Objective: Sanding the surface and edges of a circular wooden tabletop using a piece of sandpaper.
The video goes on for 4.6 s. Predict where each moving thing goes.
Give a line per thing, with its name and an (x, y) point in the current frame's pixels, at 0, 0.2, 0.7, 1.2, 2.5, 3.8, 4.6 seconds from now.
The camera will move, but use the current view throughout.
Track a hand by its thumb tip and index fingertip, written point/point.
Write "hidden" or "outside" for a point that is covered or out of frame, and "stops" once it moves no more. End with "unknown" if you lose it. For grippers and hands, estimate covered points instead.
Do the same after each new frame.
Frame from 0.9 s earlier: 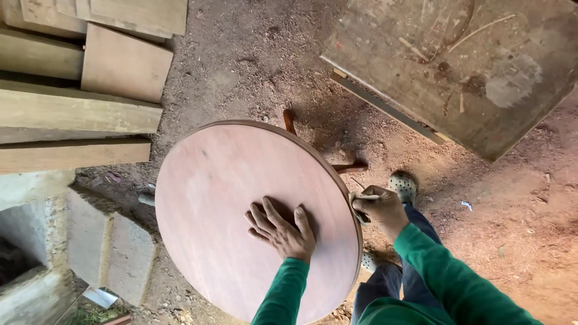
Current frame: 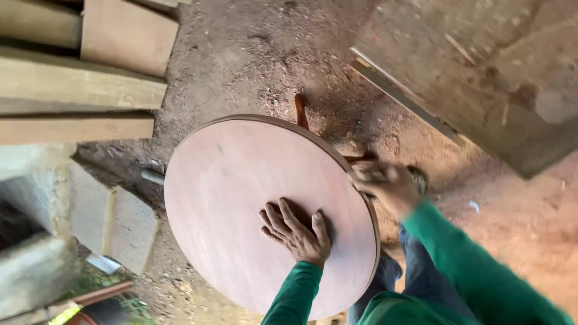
folded piece of sandpaper: (365, 178) (358, 167) (373, 238) (375, 222) (346, 165) (345, 147) (391, 277)
left hand: (320, 213)/(281, 198) (321, 211)/(280, 196) (323, 214)/(283, 195) (304, 226)/(273, 202) stops
right hand: (351, 173)/(362, 175) (343, 168)/(362, 160) (365, 230)/(370, 232) (374, 213)/(376, 216) (348, 166)/(350, 168) (352, 150)/(354, 152) (387, 273)/(397, 277)

